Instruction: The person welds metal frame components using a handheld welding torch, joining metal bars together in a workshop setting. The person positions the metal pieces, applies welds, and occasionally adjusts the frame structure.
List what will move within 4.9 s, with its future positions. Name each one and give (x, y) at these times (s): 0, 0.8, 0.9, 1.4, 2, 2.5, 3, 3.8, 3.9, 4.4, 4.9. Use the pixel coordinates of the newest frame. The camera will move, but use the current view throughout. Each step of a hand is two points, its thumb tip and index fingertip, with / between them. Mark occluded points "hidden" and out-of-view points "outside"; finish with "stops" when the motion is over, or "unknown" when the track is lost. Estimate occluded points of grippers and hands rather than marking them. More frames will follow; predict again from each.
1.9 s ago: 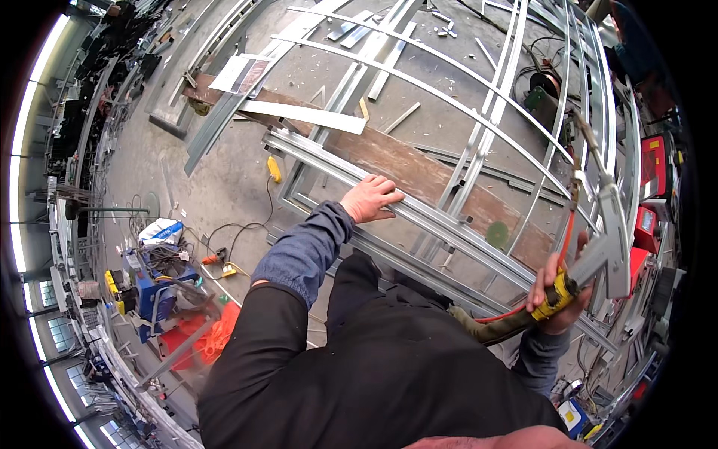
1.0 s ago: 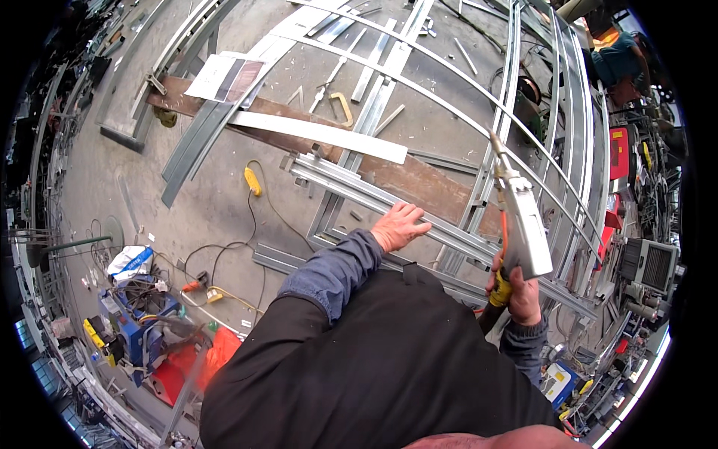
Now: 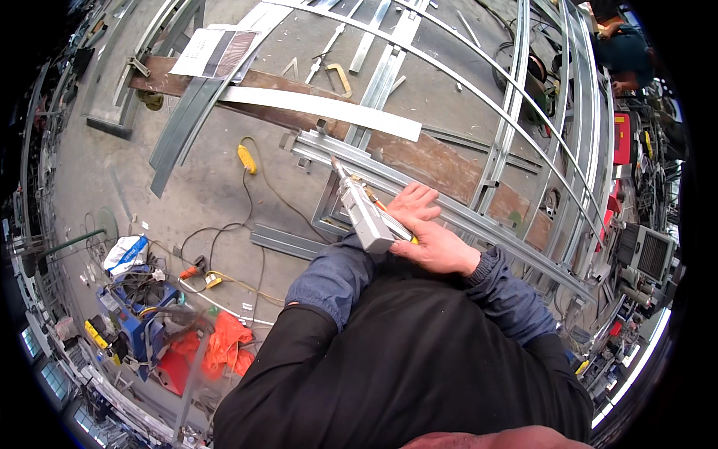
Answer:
silver handheld welding torch with yellow-taped grip: (363, 213) (350, 213) (352, 215) (349, 212) (344, 213) (334, 206) (335, 202) (394, 168) (393, 168) (394, 168) (397, 173)
left hand: (428, 227)/(434, 211) (405, 209)/(416, 184) (400, 206)/(410, 181) (399, 207)/(410, 182) (397, 205)/(399, 194) (392, 203)/(392, 189) (387, 200)/(389, 185) (405, 192)/(404, 173) (403, 191)/(402, 172) (390, 191)/(384, 169) (388, 191)/(390, 175)
right hand: (392, 249)/(386, 214) (379, 248)/(373, 211) (379, 247)/(373, 210) (375, 245)/(372, 209) (371, 245)/(369, 211) (357, 242)/(355, 206) (360, 241)/(352, 204) (396, 207)/(399, 173) (399, 206)/(402, 174) (404, 207)/(407, 171) (409, 212)/(412, 175)

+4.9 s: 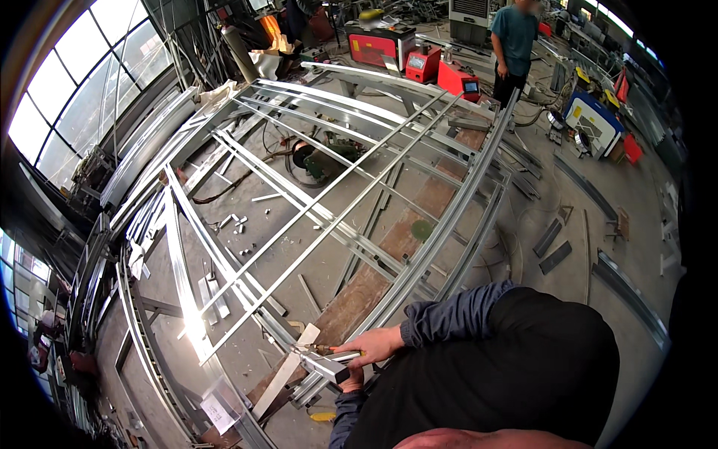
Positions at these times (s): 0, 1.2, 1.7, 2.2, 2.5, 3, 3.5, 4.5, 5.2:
silver handheld welding torch with yellow-taped grip: (324, 365) (323, 366) (324, 368) (324, 371) (328, 373) (339, 367) (331, 357) (344, 375) (344, 390)
left hand: (356, 353)/(346, 346) (354, 344)/(341, 337) (354, 342)/(344, 335) (352, 343)/(345, 335) (356, 344)/(350, 336) (357, 351)/(352, 344) (355, 331)/(353, 328) (367, 348)/(357, 341) (366, 358)/(354, 347)
right hand: (351, 366)/(334, 350) (351, 370)/(337, 357) (353, 371)/(333, 358) (353, 373)/(332, 359) (356, 374)/(333, 360) (367, 366)/(344, 359) (356, 351)/(360, 346) (369, 375)/(352, 369) (367, 385)/(351, 379)

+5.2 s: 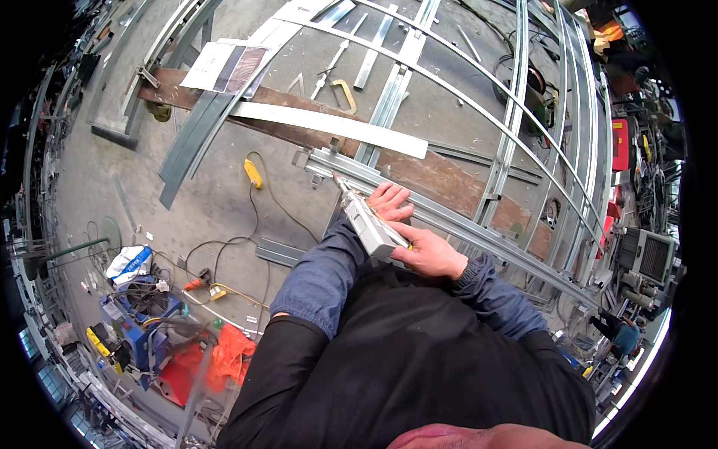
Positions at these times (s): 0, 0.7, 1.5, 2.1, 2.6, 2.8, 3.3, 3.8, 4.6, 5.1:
silver handheld welding torch with yellow-taped grip: (367, 222) (359, 224) (356, 224) (358, 225) (359, 226) (360, 226) (362, 227) (381, 232) (399, 166) (396, 163)
right hand: (393, 253)/(383, 224) (384, 255)/(379, 226) (379, 255)/(378, 225) (379, 255)/(378, 227) (381, 257)/(382, 228) (382, 257)/(382, 228) (384, 258)/(384, 229) (405, 263)/(395, 227) (421, 176)/(418, 198) (421, 172)/(412, 192)

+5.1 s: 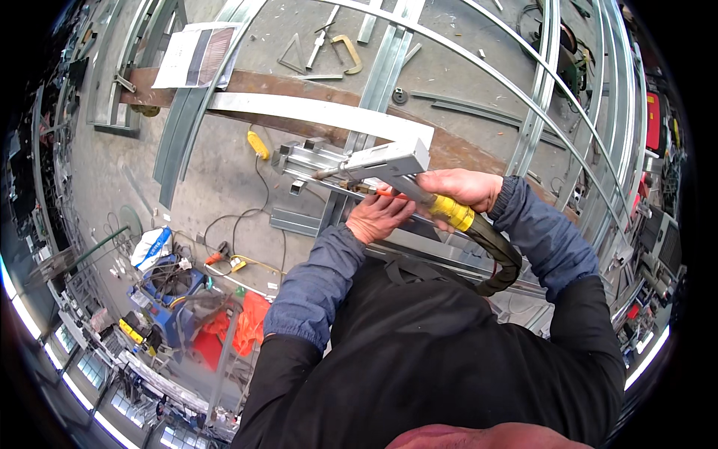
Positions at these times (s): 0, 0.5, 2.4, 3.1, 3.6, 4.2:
silver handheld welding torch with yellow-taped grip: (388, 165) (391, 163) (432, 168) (514, 273) (473, 296) (465, 288)
left hand: (402, 215)/(408, 204) (405, 214)/(410, 202) (400, 212)/(415, 197) (402, 212)/(414, 191) (424, 220)/(435, 202) (420, 214)/(433, 211)
right hand: (418, 178)/(409, 199) (420, 175)/(412, 197) (467, 185)/(450, 217) (508, 311)/(510, 282) (483, 322)/(485, 291) (478, 313)/(482, 283)

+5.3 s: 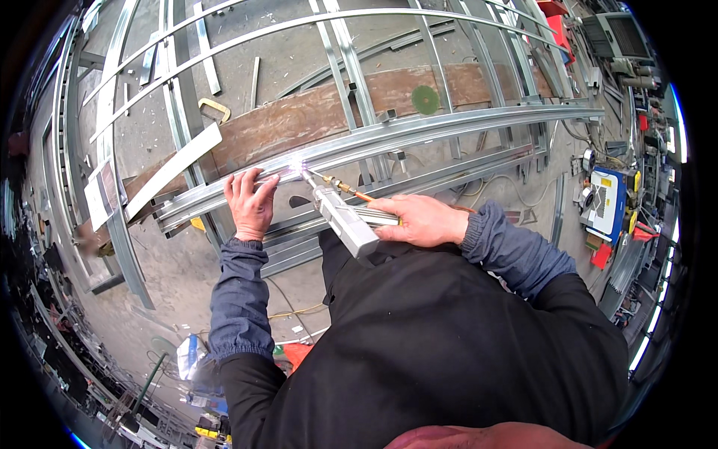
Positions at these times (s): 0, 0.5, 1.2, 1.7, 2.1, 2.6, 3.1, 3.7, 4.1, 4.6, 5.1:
silver handheld welding torch with yellow-taped grip: (343, 219) (346, 218) (350, 218) (354, 217) (359, 216) (423, 126) (357, 121) (352, 122) (348, 121) (349, 120) (352, 117)
left hand: (273, 187)/(277, 177) (273, 188)/(278, 178) (273, 189)/(277, 178) (274, 189)/(277, 178) (272, 188)/(275, 178) (279, 189)/(267, 164) (274, 196)/(266, 172) stops
right hand: (378, 235)/(371, 210) (383, 235)/(373, 207) (386, 234)/(376, 207) (385, 233)/(377, 208) (395, 231)/(380, 204) (461, 140)/(448, 153) (386, 111)/(398, 129) (378, 110)/(385, 137) stops

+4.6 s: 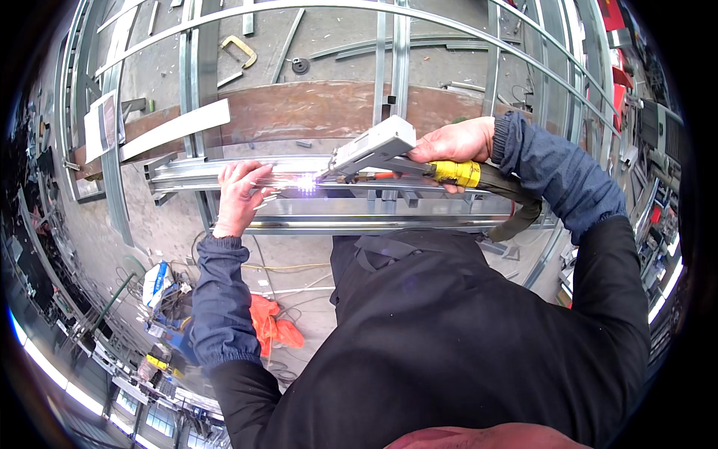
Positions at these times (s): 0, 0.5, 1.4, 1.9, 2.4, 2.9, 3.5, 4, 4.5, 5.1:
silver handheld welding torch with yellow-taped grip: (375, 149) (379, 148) (462, 143) (591, 231) (590, 259) (559, 233) (538, 242) (529, 243) stops
left hand: (270, 191)/(269, 167) (269, 193)/(269, 168) (267, 190)/(266, 165) (427, 221)/(445, 197) (482, 191)/(489, 169) (475, 188)/(484, 170) (477, 190)/(485, 183) (474, 188)/(481, 181) unknown
right hand: (405, 153)/(402, 175) (410, 153)/(405, 177) (498, 157)/(471, 185) (582, 263)/(572, 243) (587, 289)/(588, 263) (567, 256)/(559, 235) (552, 262)/(546, 236) (546, 263)/(541, 238) stops

